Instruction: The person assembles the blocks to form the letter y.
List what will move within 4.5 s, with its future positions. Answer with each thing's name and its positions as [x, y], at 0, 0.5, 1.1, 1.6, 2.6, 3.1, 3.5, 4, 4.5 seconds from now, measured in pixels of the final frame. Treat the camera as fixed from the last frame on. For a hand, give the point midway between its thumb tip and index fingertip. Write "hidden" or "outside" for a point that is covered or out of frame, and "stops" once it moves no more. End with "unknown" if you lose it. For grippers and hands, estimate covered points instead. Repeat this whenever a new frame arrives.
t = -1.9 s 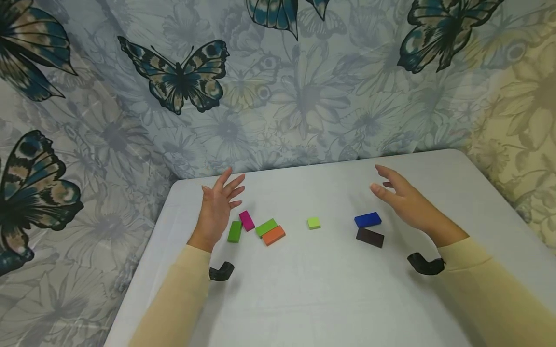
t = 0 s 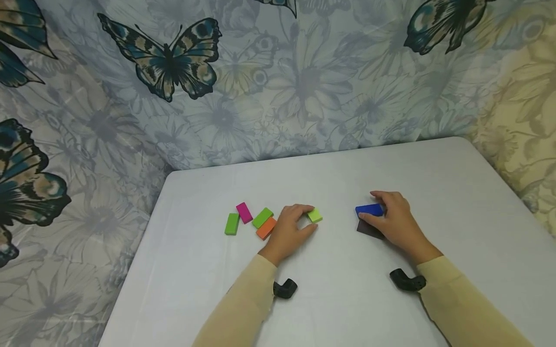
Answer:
blue rectangular block: [369, 210] [374, 206] [381, 201] [380, 201] [372, 197] [353, 192] [335, 186] [321, 194] [320, 200]
left hand: [323, 218] [320, 217] [315, 214] [315, 215] [314, 215] stops
right hand: [376, 204] [380, 203] [391, 201] [391, 202] [384, 198] [365, 192] [347, 187] [332, 193] [331, 199]

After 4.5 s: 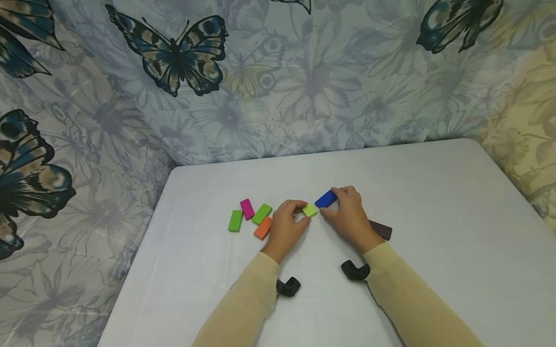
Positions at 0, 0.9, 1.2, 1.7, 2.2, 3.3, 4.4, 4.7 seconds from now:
left hand: [317, 211] [315, 210] [315, 211] [315, 212] [316, 212] [318, 213] [329, 226] [329, 227]
right hand: [336, 198] [338, 197] [336, 199] [336, 200] [335, 199] [335, 198] [369, 184] [373, 189]

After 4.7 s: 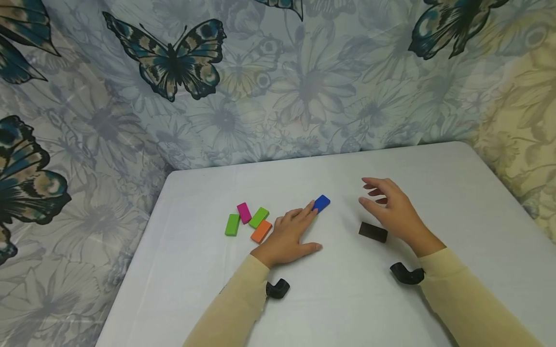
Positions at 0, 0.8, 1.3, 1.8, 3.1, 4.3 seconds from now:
dark brown rectangular block: [374, 232] [374, 232] [372, 234] [369, 238] [369, 233] [378, 212]
right hand: [370, 189] [387, 207] [384, 214] [374, 231] [374, 232] [385, 212]

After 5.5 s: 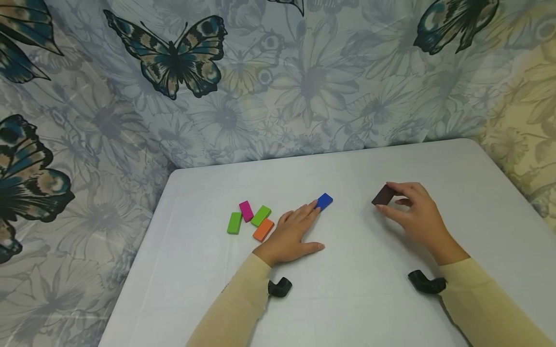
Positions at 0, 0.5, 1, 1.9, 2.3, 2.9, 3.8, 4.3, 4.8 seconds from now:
dark brown rectangular block: [384, 195] [372, 183] [355, 176] [338, 176] [339, 185] [337, 189] stops
right hand: [393, 196] [380, 184] [362, 176] [346, 174] [347, 183] stops

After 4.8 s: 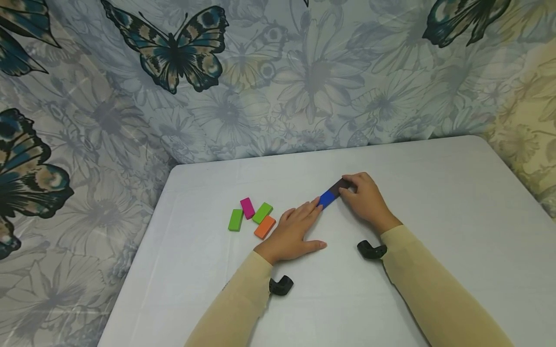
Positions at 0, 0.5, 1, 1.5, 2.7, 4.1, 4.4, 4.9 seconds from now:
left hand: [332, 225] [331, 225] [326, 212] [304, 193] [224, 174] [237, 203] [246, 215] [245, 214]
right hand: [351, 183] [351, 183] [351, 182] [345, 189] [327, 227] [325, 231] unknown

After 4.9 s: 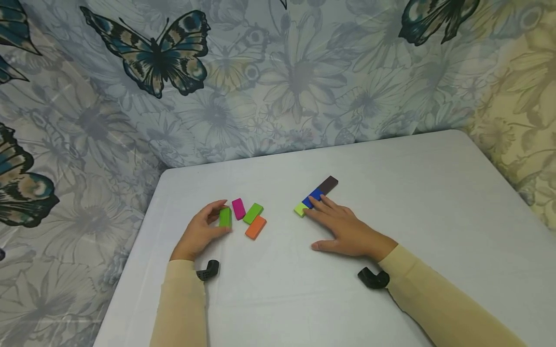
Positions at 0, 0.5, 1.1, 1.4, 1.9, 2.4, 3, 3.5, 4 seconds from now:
green rectangular block: [225, 218] [217, 210] [217, 210] [217, 206] [214, 206] [211, 203] [214, 201] [222, 197] [235, 196]
left hand: [236, 215] [225, 207] [226, 208] [224, 207] [218, 204] [215, 202] [220, 200] [229, 196] [245, 195]

